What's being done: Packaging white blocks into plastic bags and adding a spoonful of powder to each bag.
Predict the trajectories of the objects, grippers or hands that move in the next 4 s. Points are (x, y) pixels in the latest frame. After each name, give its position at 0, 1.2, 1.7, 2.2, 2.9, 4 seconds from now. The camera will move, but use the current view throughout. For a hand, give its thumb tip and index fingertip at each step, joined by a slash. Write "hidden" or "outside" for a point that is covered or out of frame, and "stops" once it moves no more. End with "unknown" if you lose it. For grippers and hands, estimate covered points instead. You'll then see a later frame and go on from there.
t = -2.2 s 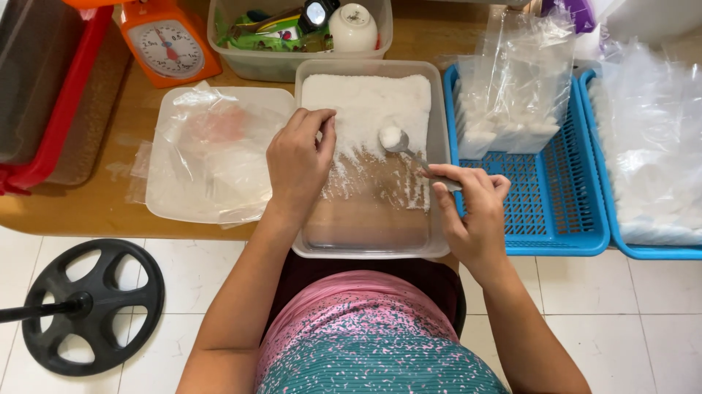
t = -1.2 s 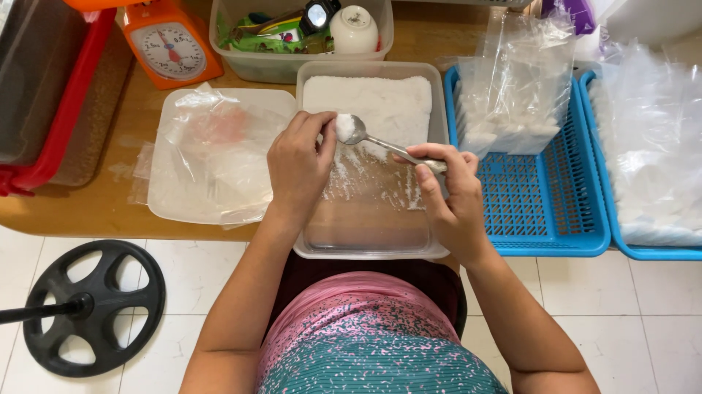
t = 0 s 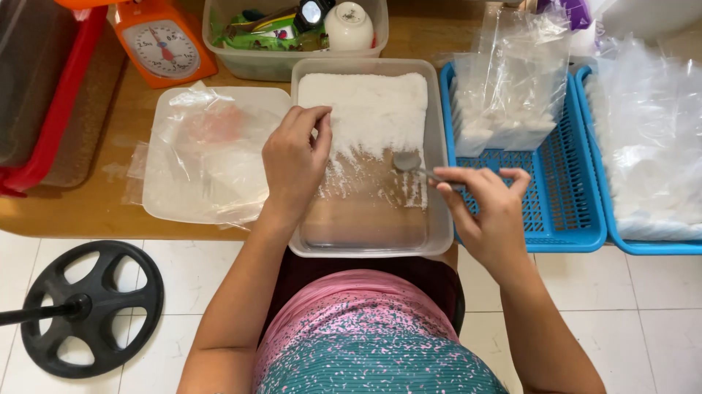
metal spoon: (426, 172) (425, 152) (398, 144) (380, 141) (358, 121) (385, 159)
small clear plastic bag: (321, 131) (321, 132) (322, 132) (320, 132) (303, 124) (319, 131)
left hand: (326, 117)/(331, 112) (325, 118)/(330, 115) (325, 117)/(330, 113) (325, 118)/(330, 113) (308, 110)/(316, 101) (322, 118)/(328, 112)
right hand: (440, 187)/(433, 176) (444, 181)/(437, 167) (436, 166)/(425, 157) (409, 160)/(399, 150) (384, 141)/(377, 131) (391, 173)/(387, 159)

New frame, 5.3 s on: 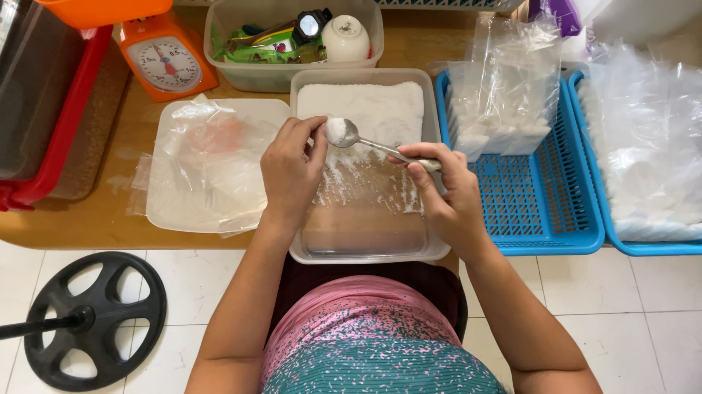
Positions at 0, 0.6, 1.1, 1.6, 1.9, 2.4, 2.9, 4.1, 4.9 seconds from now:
metal spoon: (380, 147) (315, 137) (411, 153) (406, 182) (391, 160) (404, 163) (394, 158) (339, 140) (406, 163)
small clear plastic bag: (317, 139) (285, 136) (313, 139) (316, 142) (316, 142) (316, 142) (315, 142) (292, 137) (314, 144)
left hand: (322, 128)/(326, 121) (290, 121)/(295, 113) (316, 125)/(321, 120) (321, 130)/(325, 124) (320, 130)/(326, 125) (320, 129)/(326, 124) (319, 129)/(325, 124) (295, 124)/(302, 116) (316, 131)/(321, 128)
right hand: (412, 164)/(401, 153) (332, 159)/(323, 149) (428, 171)/(423, 158) (419, 197)/(416, 188) (400, 173)/(393, 162) (418, 186)/(413, 175) (425, 189)/(418, 175) (363, 160)/(354, 150) (418, 181)/(413, 167)

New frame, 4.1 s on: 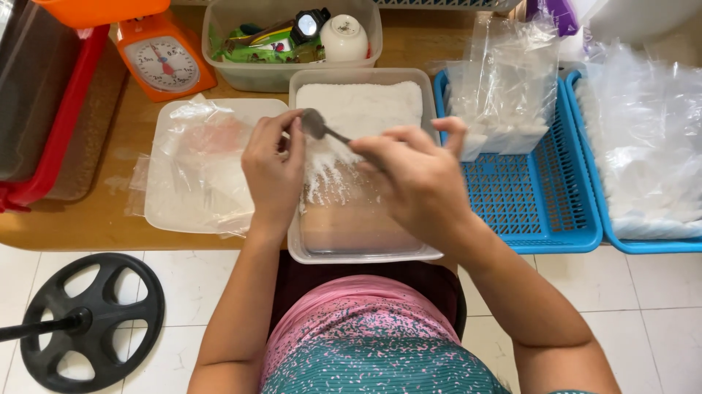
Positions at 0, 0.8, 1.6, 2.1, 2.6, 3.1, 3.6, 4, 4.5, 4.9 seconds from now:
metal spoon: (340, 138) (405, 161) (412, 157) (392, 156) (373, 156) (313, 136) (427, 170) (422, 178) (416, 153) (425, 156)
small clear plastic bag: (292, 136) (313, 143) (313, 142) (313, 143) (313, 145) (276, 136) (308, 139) stops
left hand: (295, 123)/(302, 114) (316, 130)/(321, 126) (316, 129)/(320, 125) (317, 130)/(321, 126) (319, 132)/(322, 127) (279, 120)/(285, 113) (312, 124)/(318, 119) stops
right hand: (364, 158)/(355, 148) (418, 179)/(413, 166) (424, 186)/(426, 169) (426, 181)/(421, 169) (402, 174)/(395, 161) (339, 159)/(327, 156) (440, 180)/(439, 174) (431, 188)/(427, 186) (427, 165)/(423, 159) (438, 183)/(436, 174)

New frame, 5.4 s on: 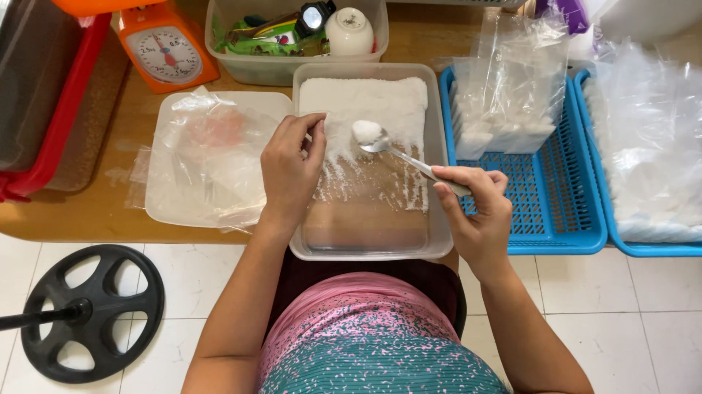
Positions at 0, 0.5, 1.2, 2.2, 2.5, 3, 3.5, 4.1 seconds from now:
metal spoon: (407, 159) (388, 149) (316, 129) (404, 168) (393, 151) (419, 154) (397, 153) (364, 143)
small clear plastic bag: (315, 137) (316, 138) (284, 130) (313, 137) stops
left hand: (319, 122)/(324, 117) (321, 124)/(325, 119) (290, 115)/(297, 107) (319, 124)/(324, 118) stops
right hand: (436, 185)/(435, 175) (423, 169)/(419, 158) (337, 150)/(332, 152) (413, 190)/(411, 176) (406, 172)/(401, 157) (436, 182)/(431, 173) (441, 174)/(427, 168) (386, 159)/(378, 148)

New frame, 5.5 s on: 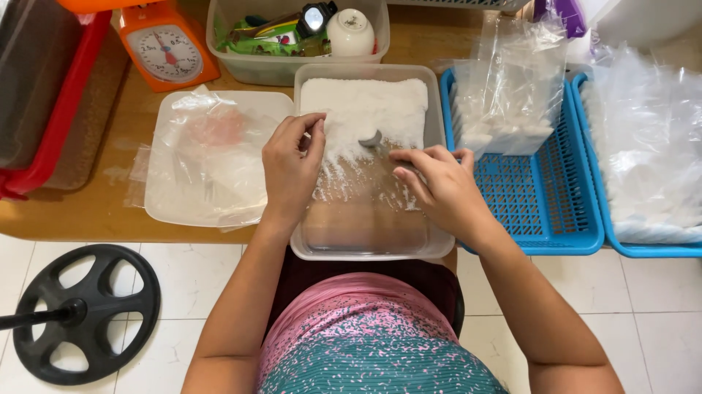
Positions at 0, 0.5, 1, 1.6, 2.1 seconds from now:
metal spoon: (386, 153) (404, 157) (408, 149) (378, 142) (320, 126)
small clear plastic bag: (314, 136) (315, 136) (315, 136) (316, 137) (278, 127)
left hand: (321, 123)/(326, 117) (321, 123)/(326, 117) (322, 123)/(328, 118) (324, 124)/(329, 119) (280, 110)/(287, 104)
right hand: (399, 170)/(392, 158) (420, 180)/(415, 167) (447, 172)/(435, 165) (405, 158)/(396, 152) (343, 146)/(336, 146)

